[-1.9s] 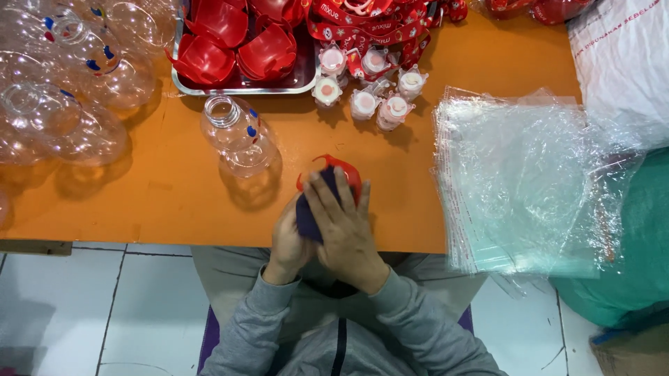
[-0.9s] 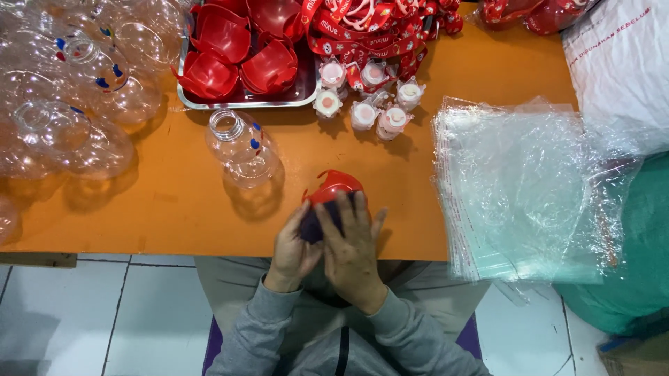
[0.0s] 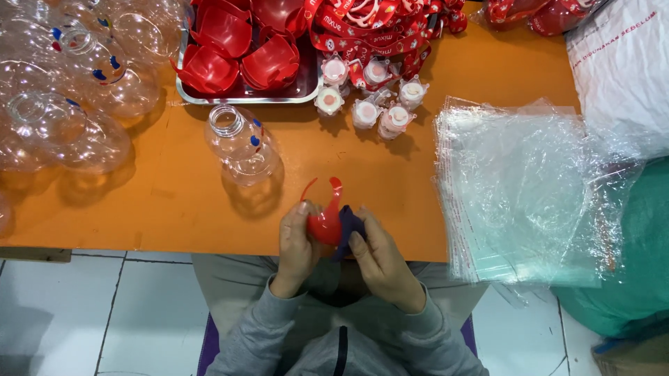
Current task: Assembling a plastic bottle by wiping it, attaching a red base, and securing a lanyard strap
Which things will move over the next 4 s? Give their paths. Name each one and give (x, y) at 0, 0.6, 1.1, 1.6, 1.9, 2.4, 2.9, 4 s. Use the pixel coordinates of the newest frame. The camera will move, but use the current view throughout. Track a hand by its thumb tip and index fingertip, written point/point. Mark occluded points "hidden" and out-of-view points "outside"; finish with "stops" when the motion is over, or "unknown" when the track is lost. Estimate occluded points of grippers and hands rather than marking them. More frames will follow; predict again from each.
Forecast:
red curved plastic bottle base: (325, 219) (352, 246) (343, 221) (332, 220) (318, 218) (321, 214) (346, 209) (341, 207)
dark navy cloth: (348, 230) (366, 222) (383, 209) (357, 220) (350, 232) (356, 224) (381, 205) (377, 198)
left hand: (302, 203)/(312, 227) (346, 239)/(358, 238) (318, 208)/(336, 228) (300, 201)/(318, 226) (294, 191)/(310, 212) (298, 196)/(324, 203) (332, 220)/(342, 220) (331, 217)/(331, 206)
right hand: (352, 232)/(339, 236) (379, 223)/(355, 222) (407, 221)/(393, 196) (363, 230)/(346, 214) (355, 236)/(338, 217) (349, 229)/(334, 223) (383, 208)/(363, 195) (379, 212)/(365, 190)

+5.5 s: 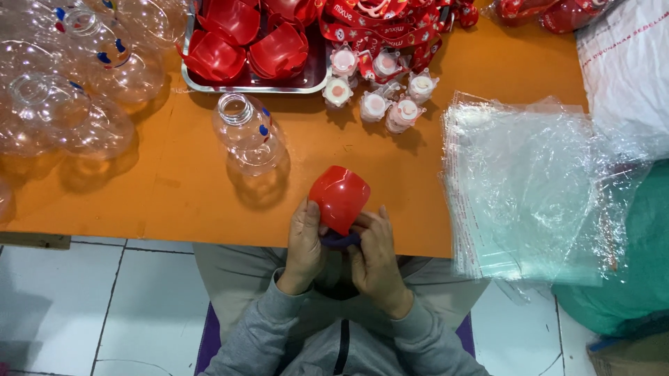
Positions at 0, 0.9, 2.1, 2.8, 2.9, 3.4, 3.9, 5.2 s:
red curved plastic bottle base: (340, 197) (341, 198) (330, 195) (331, 189) (349, 184) (342, 202) (345, 203) (323, 212)
dark navy cloth: (340, 239) (342, 214) (342, 193) (341, 198) (330, 209) (366, 197) (384, 204) (331, 199)
left hand: (311, 202)/(331, 206) (352, 231)/(353, 227) (347, 228)/(361, 219) (346, 229)/(357, 217) (348, 231)/(358, 222) (351, 231)/(363, 219) (344, 227)/(333, 188) (302, 201)/(327, 181)
right hand: (348, 242)/(345, 225) (344, 233)/(340, 187) (347, 204)/(347, 165) (336, 218)/(345, 176) (323, 234)/(316, 198) (358, 205)/(372, 167) (383, 207)/(382, 188) (331, 207)/(332, 188)

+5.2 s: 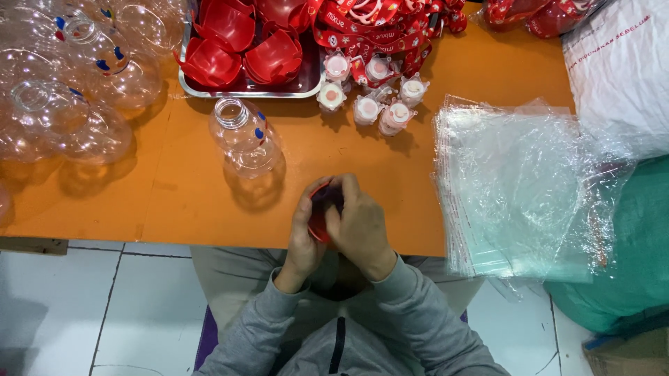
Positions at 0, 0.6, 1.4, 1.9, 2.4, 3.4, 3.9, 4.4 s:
red curved plastic bottle base: (323, 211) (323, 214) (325, 215) (329, 212) (328, 206) (359, 209) (345, 188) (344, 185)
dark navy cloth: (331, 198) (329, 204) (331, 212) (361, 187) (336, 222) (389, 190) (340, 207) (323, 212)
left hand: (302, 200)/(327, 181) (305, 200)/(330, 182) (312, 204)/(333, 182) (313, 209)/(321, 180) (305, 200)/(321, 177) (334, 211)/(342, 204) (326, 206)/(338, 195) (326, 208)/(337, 198)
right hand: (331, 206)/(332, 187) (325, 205)/(327, 193) (326, 215)/(327, 206) (361, 188)/(364, 188) (342, 241)/(328, 228) (389, 192)/(381, 169) (332, 223)/(330, 184) (309, 226)/(301, 198)

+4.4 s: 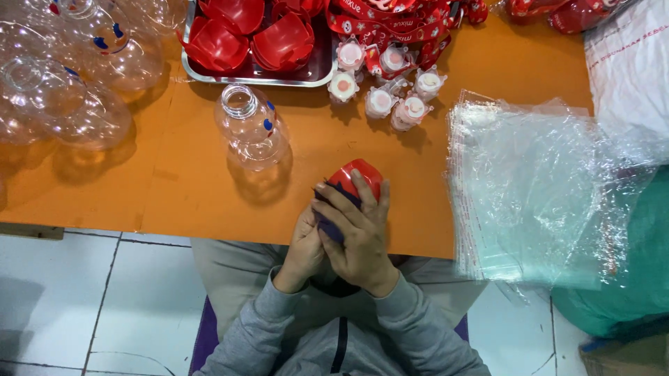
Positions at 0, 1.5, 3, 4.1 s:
red curved plastic bottle base: (354, 185) (349, 187) (335, 177) (367, 215)
dark navy cloth: (332, 213) (384, 184) (358, 212) (408, 219)
left hand: (335, 208)/(347, 199) (334, 204)/(343, 191) (303, 191)/(313, 178) (331, 196)/(345, 191)
right hand: (317, 227)/(310, 198) (380, 190)/(375, 161) (359, 222)/(376, 176) (395, 223)/(415, 187)

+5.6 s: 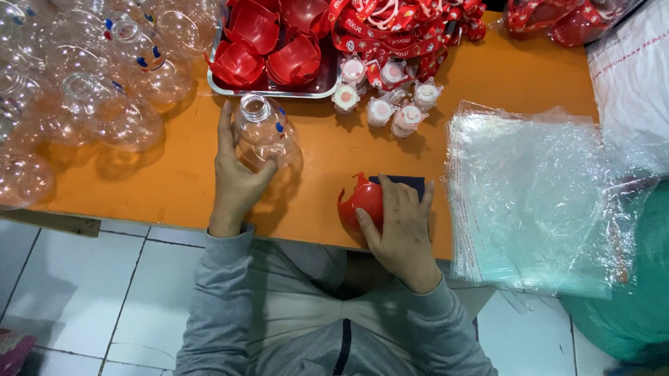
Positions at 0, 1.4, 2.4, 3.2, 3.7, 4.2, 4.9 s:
red curved plastic bottle base: (362, 208) (314, 191) (305, 187) (313, 183) (323, 177) (324, 164) (308, 162)
clear plastic bottle with blue eyes: (264, 134) (302, 162) (300, 162) (310, 173) (321, 169) (323, 167) (308, 166)
left hand: (276, 157)/(227, 101) (311, 176)/(286, 139) (302, 176)/(280, 148) (315, 214)/(289, 144) (321, 215)/(288, 157) (321, 213)/(289, 155) (320, 202)/(282, 151)
right hand: (357, 209)/(378, 178) (324, 179)/(330, 152) (328, 164)/(325, 144) (347, 158)/(335, 140) (296, 193)/(356, 134) (307, 196)/(348, 140) (297, 190)/(331, 147)

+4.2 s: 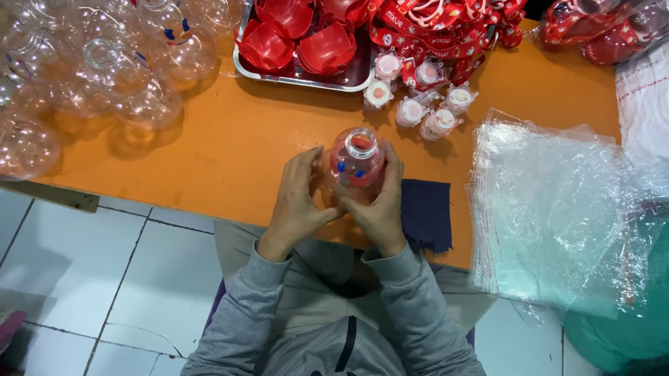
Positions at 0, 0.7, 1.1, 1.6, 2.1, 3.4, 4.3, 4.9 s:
red curved plastic bottle base: (358, 162) (341, 158) (337, 156) (335, 153) (328, 147) (329, 131) stops
clear plastic bottle with blue eyes: (356, 165) (341, 162) (336, 162) (335, 160) (328, 152) (328, 137) stops
left hand: (347, 211)/(321, 148) (348, 201)/(315, 144) (345, 196)/(305, 139) (340, 197)/(307, 132) (334, 193)/(298, 136) (324, 172)/(284, 126) (301, 165)/(291, 130) (323, 86)/(319, 66)
right hand: (336, 193)/(384, 139) (329, 187)/(366, 145) (333, 185)/(367, 144) (323, 190)/(365, 140) (331, 187)/(368, 144) (420, 168)/(430, 136) outside/(458, 13) outside

